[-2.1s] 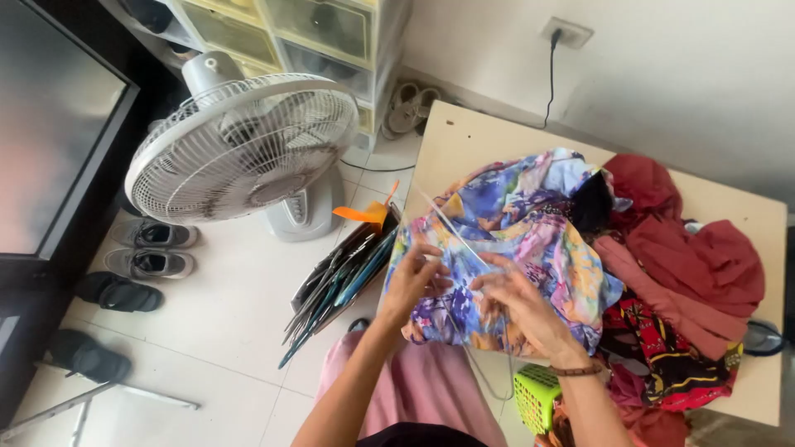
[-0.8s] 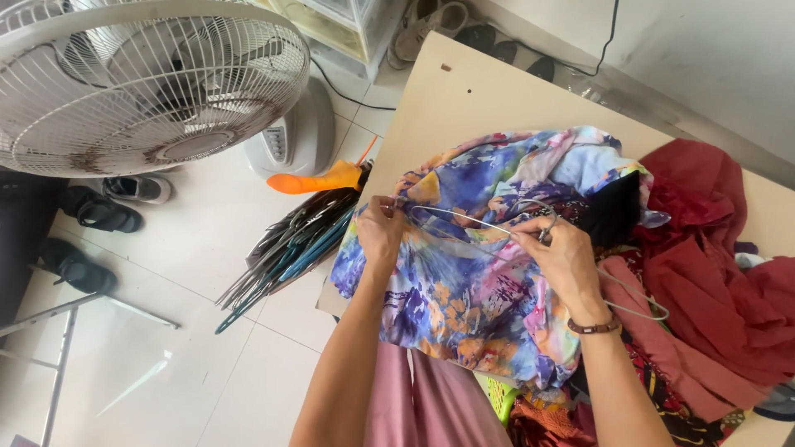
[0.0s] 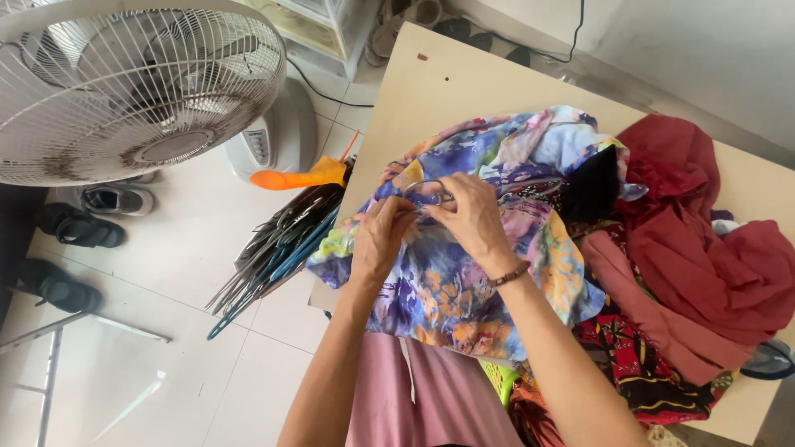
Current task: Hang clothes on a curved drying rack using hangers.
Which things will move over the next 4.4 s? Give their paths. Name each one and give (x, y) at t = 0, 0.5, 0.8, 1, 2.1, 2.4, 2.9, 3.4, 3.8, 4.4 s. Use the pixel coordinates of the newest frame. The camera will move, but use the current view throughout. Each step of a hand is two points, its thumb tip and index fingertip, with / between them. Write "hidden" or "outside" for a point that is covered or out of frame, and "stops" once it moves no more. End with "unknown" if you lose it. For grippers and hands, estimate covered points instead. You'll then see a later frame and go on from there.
silver wire hanger: (429, 209) (424, 213) (418, 221) (414, 232) outside outside hidden hidden outside outside
purple floral top: (453, 276) (458, 278) (456, 279) (458, 281) outside outside outside outside (236, 437) outside
left hand: (413, 215)/(408, 207) (407, 225)/(402, 218) (404, 230)/(397, 222) (401, 243)/(394, 234) outside outside unknown
right hand: (423, 209)/(431, 191) (502, 195)/(521, 196) (506, 204)/(516, 202) (524, 207)/(531, 205) outside unknown

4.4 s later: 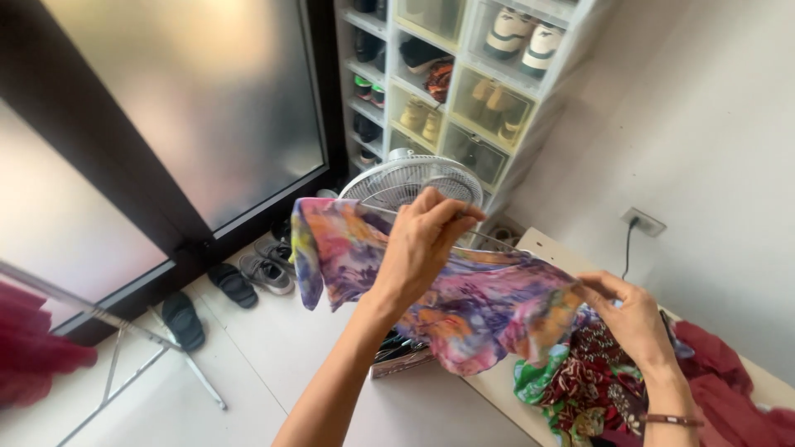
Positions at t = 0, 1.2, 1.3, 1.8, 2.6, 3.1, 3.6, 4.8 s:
silver wire hanger: (429, 230) outside outside outside outside outside outside hidden
purple floral top: (447, 298) outside outside outside outside outside outside outside
left hand: (476, 221)/(477, 213) outside outside outside outside outside outside outside
right hand: (579, 291)/(574, 278) outside/(147, 440) outside outside outside outside outside outside

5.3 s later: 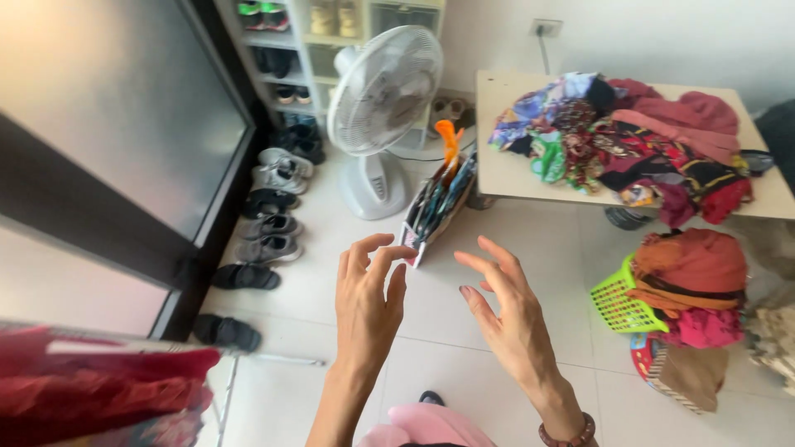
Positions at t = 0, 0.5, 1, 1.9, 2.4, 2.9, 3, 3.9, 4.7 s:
light blue plastic hanger: hidden hidden hidden (469, 109) (463, 108) (473, 31) (476, 15) (593, 57) (737, 74)
left hand: (400, 268)/(411, 252) (432, 174)/(439, 164) (448, 129)/(453, 121) (448, 196)/(450, 188) (441, 180)/(449, 175) (429, 141)/(436, 134) (423, 131)/(429, 123) (513, 128)/(524, 118) (596, 126)/(602, 124)
right hand: (465, 291)/(463, 256) (493, 195)/(491, 169) (500, 142)/(501, 120) (495, 135)/(491, 121) (487, 138)/(484, 126) (472, 142)/(468, 129) (470, 140)/(465, 128) (582, 91)/(579, 93) (728, 130)/(718, 134)

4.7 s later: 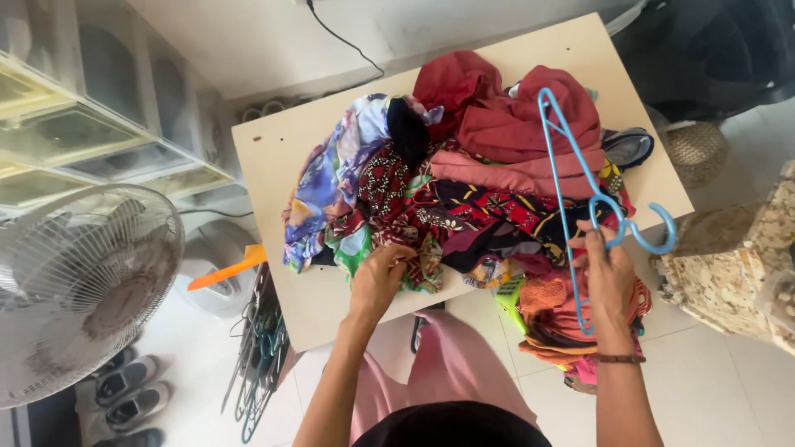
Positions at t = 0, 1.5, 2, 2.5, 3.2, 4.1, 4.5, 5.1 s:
light blue plastic hanger: (581, 205) (508, 169) (474, 167) (462, 168) (502, 176) (335, 184) (326, 212) (438, 154)
red and black patterned garment: (509, 209) (493, 205) (416, 191) (400, 176) (428, 192) (319, 232) (294, 252) (344, 275)
left hand: (400, 263)/(409, 253) (436, 211)/(426, 193) (378, 183)/(378, 175) (351, 206)/(340, 190) (434, 215)/(428, 216) (204, 193)/(217, 166) (114, 223)/(124, 196) (286, 156)/(267, 139)
right hand: (592, 231)/(580, 226) (546, 207)/(537, 203) (514, 199)/(504, 198) (504, 198)/(495, 197) (540, 209)/(530, 207) (388, 220)/(370, 183) (375, 226)/(371, 214) (437, 188)/(450, 163)

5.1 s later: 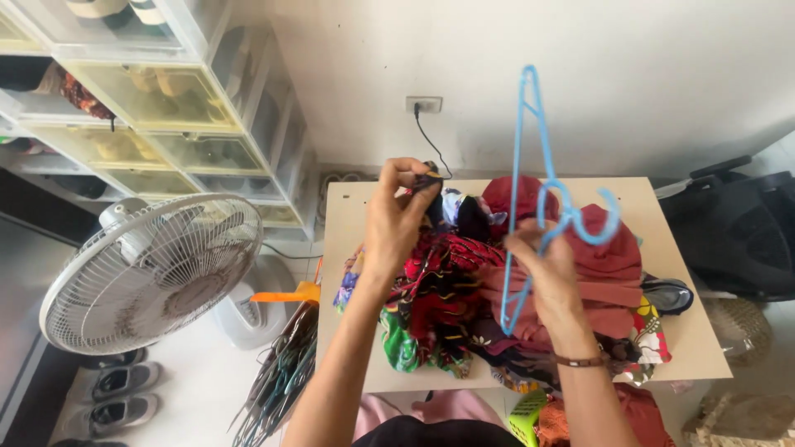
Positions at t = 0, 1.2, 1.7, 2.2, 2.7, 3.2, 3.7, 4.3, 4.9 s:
light blue plastic hanger: (537, 201) (435, 164) (425, 156) (494, 146) (501, 142) (415, 208) (427, 173) (489, 143) (511, 154)
red and black patterned garment: (441, 273) (392, 280) (403, 256) (412, 241) (376, 271) (361, 257) (362, 253) (424, 258) (443, 252)
left hand: (431, 183)/(422, 170) (399, 187)/(398, 172) (390, 259)/(390, 236) (341, 201)/(355, 195) (330, 188)/(345, 189) (342, 189)/(366, 195) (325, 189)/(351, 197) (391, 317)/(408, 287) (459, 271)/(439, 219)
right hand: (511, 241)/(524, 226) (403, 223)/(417, 189) (434, 195)/(436, 187) (500, 180)/(503, 177) (508, 165)/(506, 170) (426, 228)/(420, 227) (421, 213)/(430, 205) (478, 206)/(485, 197) (488, 213)/(502, 210)

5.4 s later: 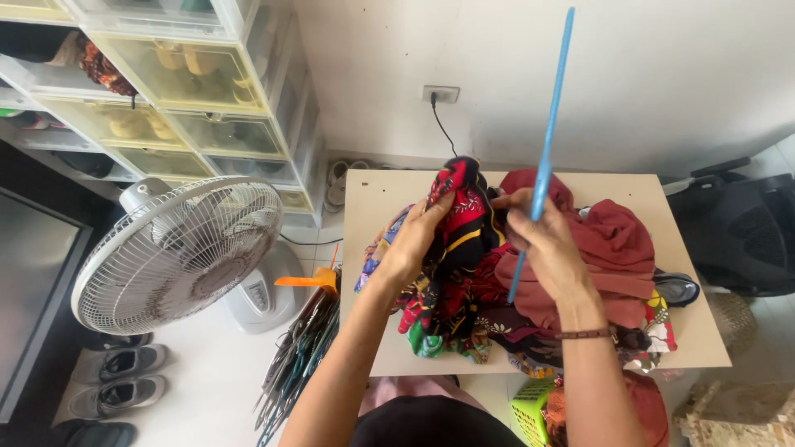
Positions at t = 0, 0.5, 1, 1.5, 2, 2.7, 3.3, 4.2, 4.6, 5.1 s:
light blue plastic hanger: (544, 174) (486, 185) (485, 160) (486, 166) (493, 183) (506, 161) (508, 174) (645, 121) (635, 151) (629, 168)
red and black patterned garment: (460, 242) (431, 197) (429, 229) (438, 221) (435, 232) (459, 271) (450, 288) (502, 263) (494, 255) (492, 254)
left hand: (449, 196)/(461, 193) (394, 138)/(428, 144) (376, 158)/(403, 153) (415, 169)/(439, 175) (416, 176)/(438, 179) (442, 205)/(461, 217) (499, 226)/(505, 225) (429, 252)/(431, 249) (404, 222)/(406, 209) (400, 190)/(412, 173)
right hand: (515, 212)/(513, 203) (471, 243)/(467, 207) (469, 227)/(481, 215) (484, 214)/(481, 220) (483, 211)/(474, 208) (522, 203)/(511, 205) (526, 217)/(522, 213) (660, 178)/(670, 172) (646, 200)/(654, 192) (641, 208)/(647, 201)

